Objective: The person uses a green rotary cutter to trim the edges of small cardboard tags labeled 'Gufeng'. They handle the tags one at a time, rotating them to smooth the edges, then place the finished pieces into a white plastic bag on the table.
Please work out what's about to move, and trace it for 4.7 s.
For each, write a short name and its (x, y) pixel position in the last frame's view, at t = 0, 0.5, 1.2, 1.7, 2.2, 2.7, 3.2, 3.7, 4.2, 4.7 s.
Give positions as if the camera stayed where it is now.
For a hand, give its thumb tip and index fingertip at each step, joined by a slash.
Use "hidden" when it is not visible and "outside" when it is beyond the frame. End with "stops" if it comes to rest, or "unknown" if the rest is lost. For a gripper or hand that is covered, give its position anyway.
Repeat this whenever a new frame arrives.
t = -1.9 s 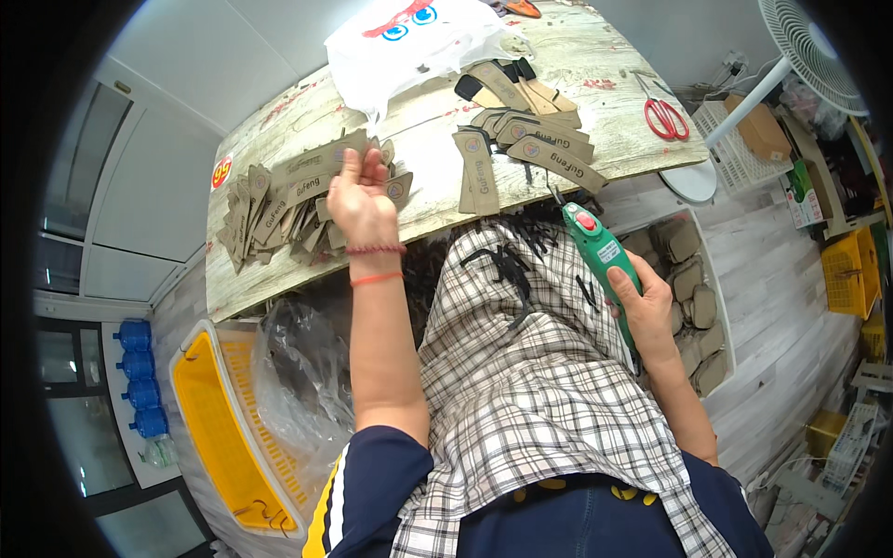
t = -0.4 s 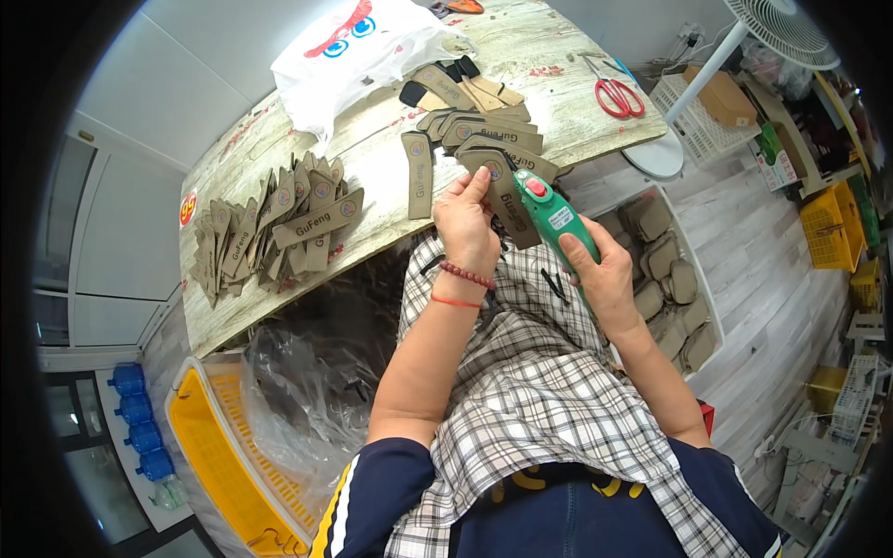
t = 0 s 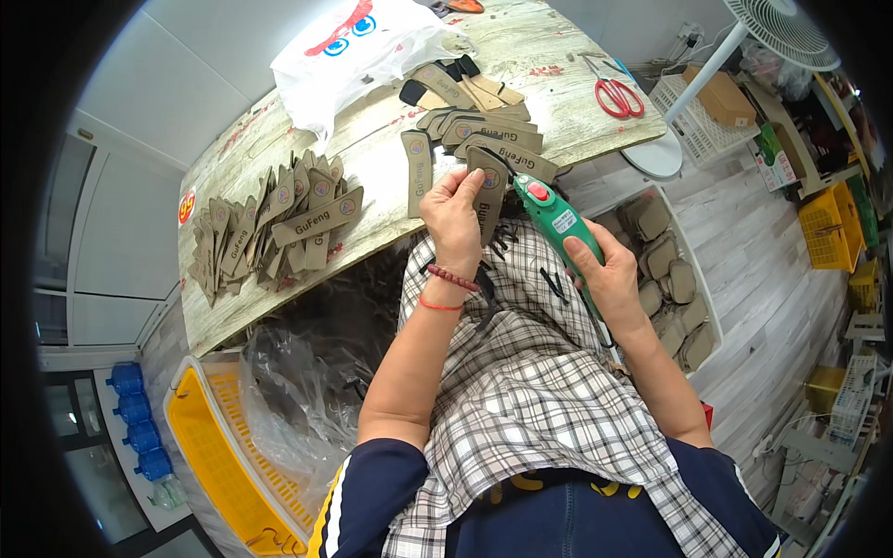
green electric cutter: (560, 222) (558, 223) (568, 226) (567, 247) (566, 249) (566, 243) (563, 242) (535, 219) (554, 219) (556, 225)
tan GuFeng tag: (487, 193) (487, 194) (430, 149) (440, 177) (456, 169) (411, 169) hidden hidden hidden hidden
tan GuFeng tag: (419, 172) (419, 172) (419, 172) (419, 172) (419, 172) (419, 172) (417, 150) (454, 179) (499, 195) (478, 194)
left hand: (477, 172)/(480, 168) (484, 180)/(488, 178) (395, 170)/(399, 167) (472, 187)/(472, 188) (484, 195)/(484, 191) (440, 184)/(439, 178) (434, 147)/(402, 150) (430, 155)/(429, 158) (481, 171)/(482, 169) (475, 176)/(475, 169)
right hand: (568, 240)/(568, 224) (567, 241)/(565, 225) (578, 243)/(577, 227) (575, 263)/(576, 246) (575, 268)/(576, 249) (577, 260)/(575, 244) (572, 256)/(572, 242) (542, 236)/(545, 220) (561, 237)/(563, 222) (564, 242)/(566, 225)

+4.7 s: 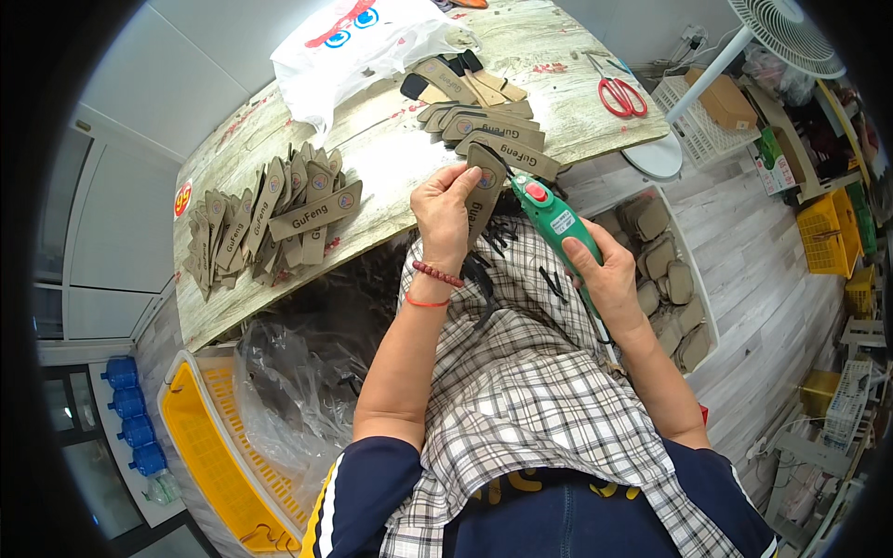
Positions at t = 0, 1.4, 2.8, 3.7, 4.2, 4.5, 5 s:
green electric cutter: (558, 223) (572, 235) (566, 223) (568, 226) (577, 220) (576, 234) (575, 252)
tan GuFeng tag: (483, 190) (275, 172) hidden hidden hidden hidden hidden
tan GuFeng tag: (512, 152) (512, 152) (509, 181) (496, 194) (440, 149) (496, 185) (476, 173)
left hand: (477, 172)/(477, 165) (273, 140)/(269, 137) (479, 158)/(478, 159) (492, 173)/(493, 168) (398, 152)/(392, 151) (471, 202)/(469, 203) (489, 195)/(483, 187)
right hand: (565, 241)/(567, 224) (581, 253)/(580, 235) (572, 242)/(574, 225) (578, 244)/(575, 228) (586, 239)/(582, 223) (585, 250)/(582, 234) (583, 270)/(584, 252)

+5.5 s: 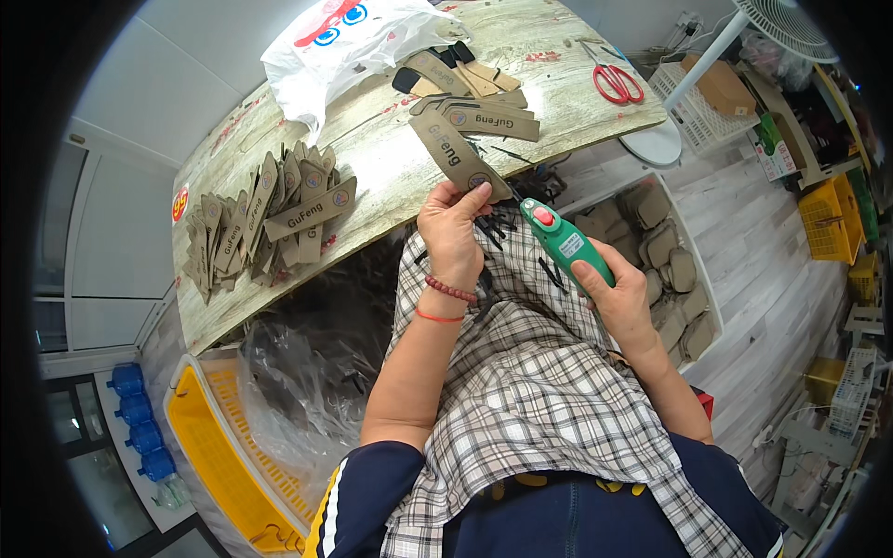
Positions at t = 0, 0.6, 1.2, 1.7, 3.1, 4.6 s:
green electric cutter: (567, 246) (567, 234) (576, 230) (586, 225) (554, 219) (570, 219)
tan GuFeng tag: (456, 155) (478, 167) (251, 177) hidden hidden hidden
tan GuFeng tag: (490, 123) (490, 123) (490, 123) (487, 115) (496, 204) (379, 199)
left hand: (485, 185)/(476, 177) (504, 202)/(502, 195) (283, 155)/(285, 155) (459, 129)/(440, 127) (479, 174)/(481, 170) (458, 119)/(431, 111)
right hand: (575, 265)/(579, 245) (578, 252)/(577, 236) (588, 244)/(583, 231) (595, 240)/(593, 228) (562, 236)/(564, 219) (582, 232)/(579, 220)

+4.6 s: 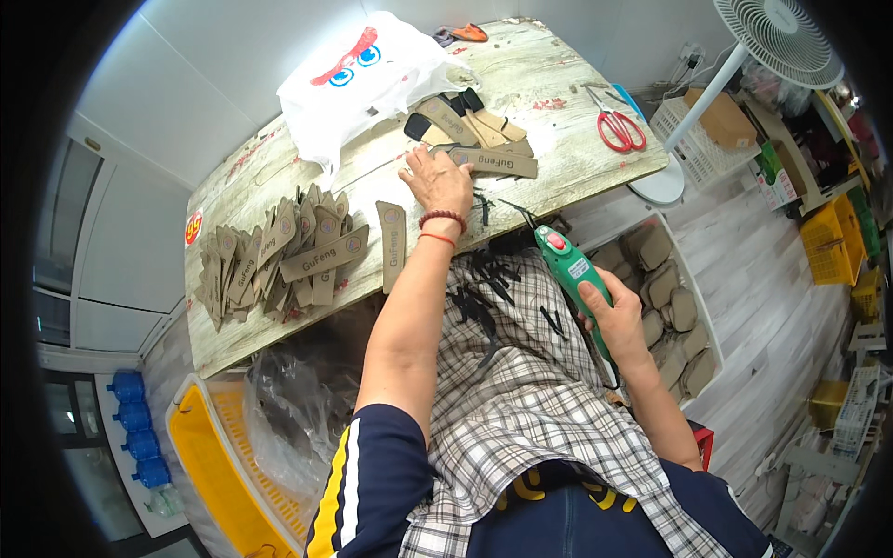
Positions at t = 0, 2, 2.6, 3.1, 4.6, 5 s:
tan GuFeng tag: (491, 162) (486, 272) (387, 239) (379, 245) stops
tan GuFeng tag: hidden (480, 161) (480, 161) (471, 156) (519, 265) (496, 249)
left hand: (468, 167)/(442, 158) (507, 229)/(507, 227) (397, 192)/(380, 187) (439, 157)/(432, 158) (505, 222)/(501, 218) (497, 216)/(497, 211)

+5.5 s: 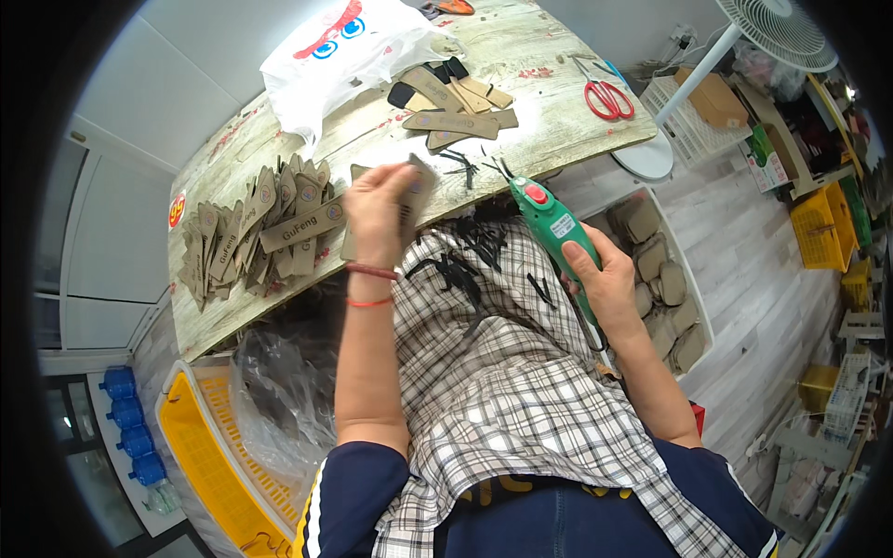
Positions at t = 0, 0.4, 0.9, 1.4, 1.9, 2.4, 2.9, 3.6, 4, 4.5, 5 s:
green electric cutter: (557, 226) (559, 232) (550, 211) (561, 229) (566, 228) (562, 235) (542, 230) (525, 222) (549, 225) (557, 217) (548, 245)
tan GuFeng tag: (412, 199) (351, 213) (351, 213) (351, 213) (351, 213) (351, 213) (351, 213) (351, 213) hidden hidden hidden
tan GuFeng tag: (452, 123) (454, 125) (451, 135) (501, 188) (497, 219) (471, 224) (448, 236) (424, 226) (353, 215) stops
tan GuFeng tag: hidden hidden (463, 134) (463, 134) (463, 134) (463, 134) (463, 134) (463, 134) (463, 134) (433, 152) (482, 198)
left hand: (413, 171)/(415, 167) (427, 123)/(392, 127) (420, 117)/(419, 116) (477, 157)/(475, 160) (491, 174)/(495, 176) (486, 182)/(487, 185) (466, 199)/(464, 201) (444, 194)/(441, 195) (434, 139)/(407, 138) (409, 134)/(393, 132) (445, 159)/(442, 161)
right hand: (565, 244)/(564, 228) (569, 247)/(568, 233) (558, 230)/(562, 210) (567, 248)/(570, 230) (574, 250)/(573, 231) (574, 255)/(572, 234) (553, 250)/(551, 229) (537, 241)/(535, 223) (560, 238)/(558, 225) (563, 231)/(562, 213) (555, 263)/(560, 243)

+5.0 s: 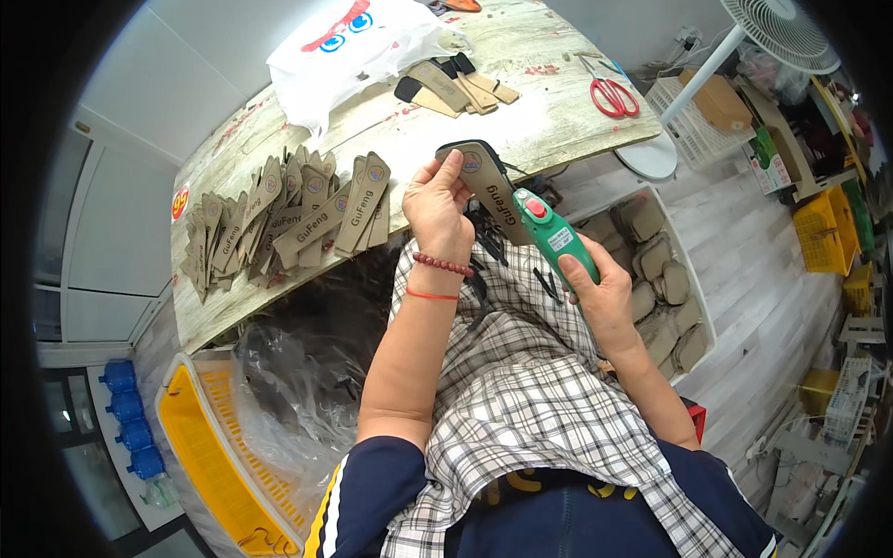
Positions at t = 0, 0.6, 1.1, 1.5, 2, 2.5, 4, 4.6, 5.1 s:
green electric cutter: (555, 239) (564, 231) (561, 238) (559, 238) (560, 232) (565, 234) (581, 249) (551, 251) (562, 242)
tan GuFeng tag: (493, 188) (511, 210) (487, 200) (487, 203) (485, 213) hidden (355, 199) stops
tan GuFeng tag: (438, 85) (438, 85) (438, 85) (438, 85) (438, 85) (438, 85) (464, 123) (489, 196) (508, 214)
bunch of tan tags with black ends: (463, 88) (463, 88) (463, 88) (463, 88) (463, 88) (463, 88) (470, 146) (457, 144) (457, 144)
left hand: (454, 151)/(451, 153) (484, 170)/(485, 169) (482, 172)/(481, 159) (487, 176)/(481, 172) (497, 191)/(495, 186) (392, 115)/(375, 101) (456, 124)/(451, 125) (463, 176)/(459, 179) (492, 194)/(489, 195)
right hand: (562, 257)/(567, 238) (571, 250)/(571, 233) (570, 256)/(570, 239) (569, 255)/(568, 239) (572, 249)/(568, 236) (575, 249)/(573, 236) (589, 265)/(586, 247) (559, 266)/(561, 248) (569, 260)/(569, 242)

